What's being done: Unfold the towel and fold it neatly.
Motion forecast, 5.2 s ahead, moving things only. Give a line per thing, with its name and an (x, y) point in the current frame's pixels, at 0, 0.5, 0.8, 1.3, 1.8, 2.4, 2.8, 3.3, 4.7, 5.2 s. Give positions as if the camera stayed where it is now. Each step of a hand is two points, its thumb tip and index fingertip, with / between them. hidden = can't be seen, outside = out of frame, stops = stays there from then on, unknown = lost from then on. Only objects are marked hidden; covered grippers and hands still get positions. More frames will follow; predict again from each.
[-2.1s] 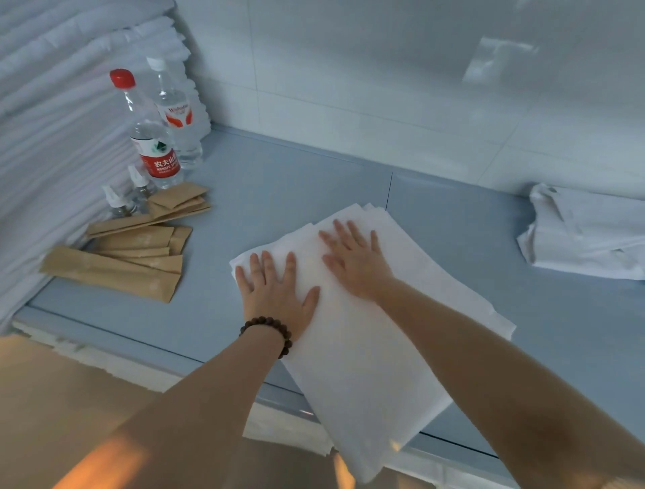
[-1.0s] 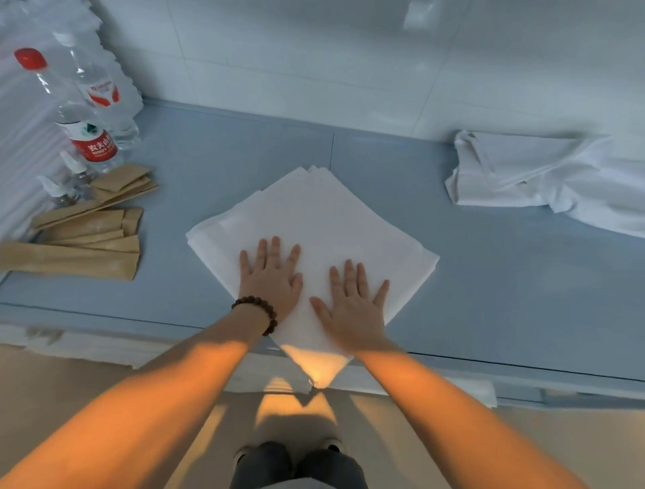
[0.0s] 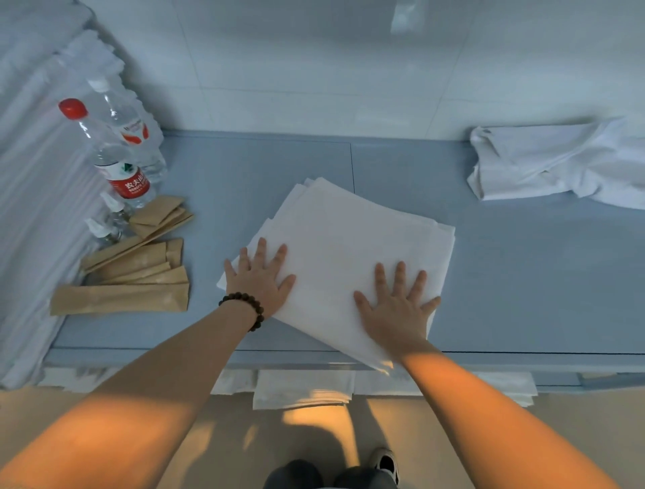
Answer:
folded square white towel: (343, 264) (305, 258) (296, 251) (283, 248) stops
left hand: (290, 272)/(281, 243) (269, 275)/(258, 246) (260, 270)/(248, 241) (257, 272)/(246, 243) (261, 271)/(245, 247) (363, 265)/(344, 234) (458, 301)/(438, 263) outside/(625, 292) (609, 222)/(589, 188) (589, 193)/(585, 173)
right hand: (359, 291)/(381, 264) (327, 269)/(338, 238) (330, 265)/(336, 240) (339, 268)/(350, 243) (336, 271)/(345, 246) (424, 270)/(435, 243) (532, 313)/(538, 286) outside outside (599, 200)/(592, 187)

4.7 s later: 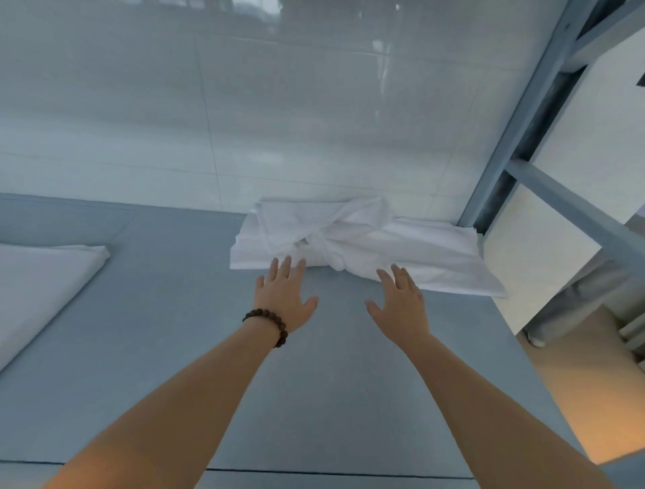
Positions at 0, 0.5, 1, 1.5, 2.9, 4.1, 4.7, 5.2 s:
large white towel: (358, 245) (363, 247) (356, 287) (347, 352) (318, 371) (333, 412) (347, 460) (333, 418)
left hand: (315, 293)/(299, 256) (344, 266)/(344, 245) (326, 319)/(329, 306) (320, 447)/(303, 391) (183, 262)/(224, 258) outside/(76, 437) outside outside
right hand: (369, 299)/(381, 268) (360, 274)/(358, 260) (357, 327)/(347, 314) (342, 432)/(328, 394) (325, 339)/(324, 305) outside outside outside/(332, 449)

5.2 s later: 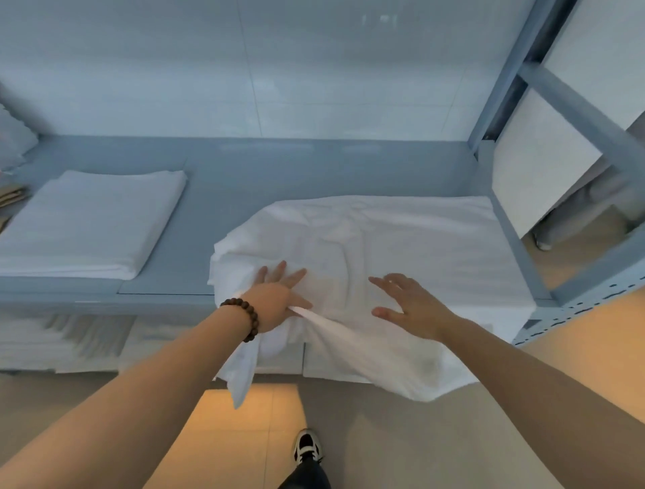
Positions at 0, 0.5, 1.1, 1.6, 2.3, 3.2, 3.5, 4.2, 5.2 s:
large white towel: (368, 277) (356, 264) (352, 271) (343, 264) (309, 265) (314, 265) (311, 262) (296, 245) (304, 250)
left hand: (297, 305)/(311, 306) (339, 286)/(328, 256) (334, 271)/(318, 246) (291, 254)/(279, 233) (250, 246)/(231, 221) (247, 254)/(244, 224) (250, 256)/(246, 224) (260, 245)/(245, 227) (263, 245)/(244, 227)
right hand: (374, 309)/(371, 276) (352, 303)/(361, 266) (352, 269)/(356, 247) (307, 251)/(302, 233) (242, 211)/(238, 210) (257, 232)/(258, 204) (253, 213)/(251, 208) (239, 187)/(232, 182) (290, 199)/(284, 187)

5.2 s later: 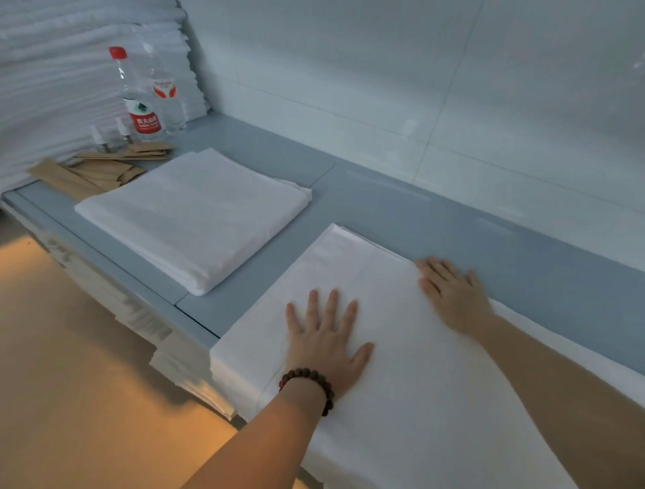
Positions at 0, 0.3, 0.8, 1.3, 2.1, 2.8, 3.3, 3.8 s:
large white towel: (418, 368) (434, 387) (460, 418) (453, 412) (468, 418) (459, 416) (472, 433) (482, 440)
left hand: (368, 338)/(353, 296) (369, 339)/(353, 296) (379, 338)/(358, 297) (545, 461)/(513, 386) (550, 460)/(518, 385) (502, 430)/(506, 387) (356, 341)/(348, 302) (462, 467)/(456, 399)
right hand: (425, 281)/(422, 260) (400, 333)/(393, 302) (502, 380)/(503, 346) (626, 418)/(628, 385) (589, 445)/(598, 407) (533, 420)/(543, 389) (514, 414)/(538, 386) outside/(564, 468)

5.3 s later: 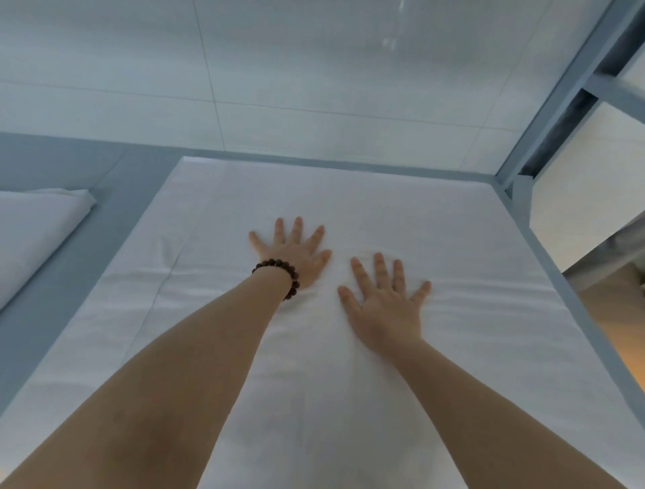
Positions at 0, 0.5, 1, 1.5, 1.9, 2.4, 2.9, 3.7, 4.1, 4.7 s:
large white towel: (333, 297) (334, 301) (327, 302) (327, 309) (338, 316) (342, 317) (348, 315) (332, 308) (324, 289) (320, 292)
left hand: (330, 249)/(321, 223) (246, 286)/(225, 250) (279, 290)/(258, 257) (380, 321)/(362, 281) (369, 364)/(349, 314) (239, 390)/(207, 339) (214, 357)/(194, 313) (287, 372)/(272, 320) (291, 326)/(274, 284) (299, 331)/(283, 294)
right hand: (342, 286)/(355, 256) (345, 290)/(357, 261) (344, 289)/(353, 261) (472, 304)/(485, 279) (442, 339)/(457, 306) (463, 395)/(479, 354) (274, 388)/(283, 341) (387, 364)/(402, 322) (376, 317)/(389, 284) (491, 350)/(511, 323)

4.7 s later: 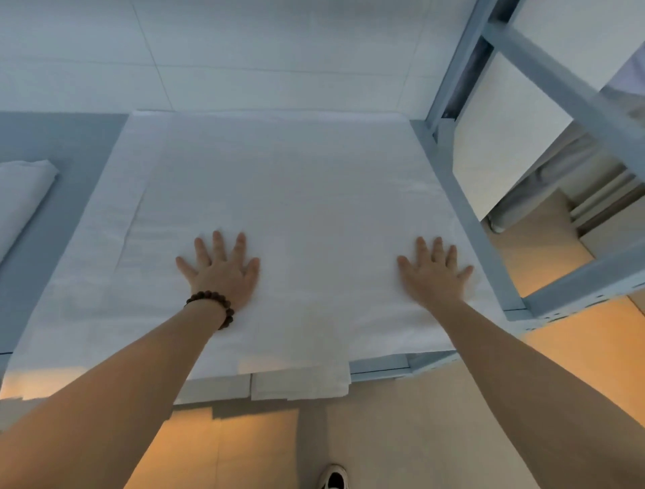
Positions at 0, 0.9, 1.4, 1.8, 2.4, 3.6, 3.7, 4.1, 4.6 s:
large white towel: (270, 227) (274, 225) (274, 219) (271, 223) (269, 228) outside outside (307, 432) (280, 272)
left hand: (256, 257)/(241, 233) (240, 326)/(228, 288) (239, 294)/(230, 261) (228, 369)/(222, 301) (127, 369)/(180, 324) outside outside outside (148, 185)/(145, 188)
right hand: (403, 257)/(421, 237) (341, 314)/(348, 280) (312, 302)/(317, 271) (337, 356)/(345, 296) (434, 351)/(388, 309) outside/(606, 484) outside/(635, 476) (587, 329)/(586, 302) (398, 180)/(396, 173)

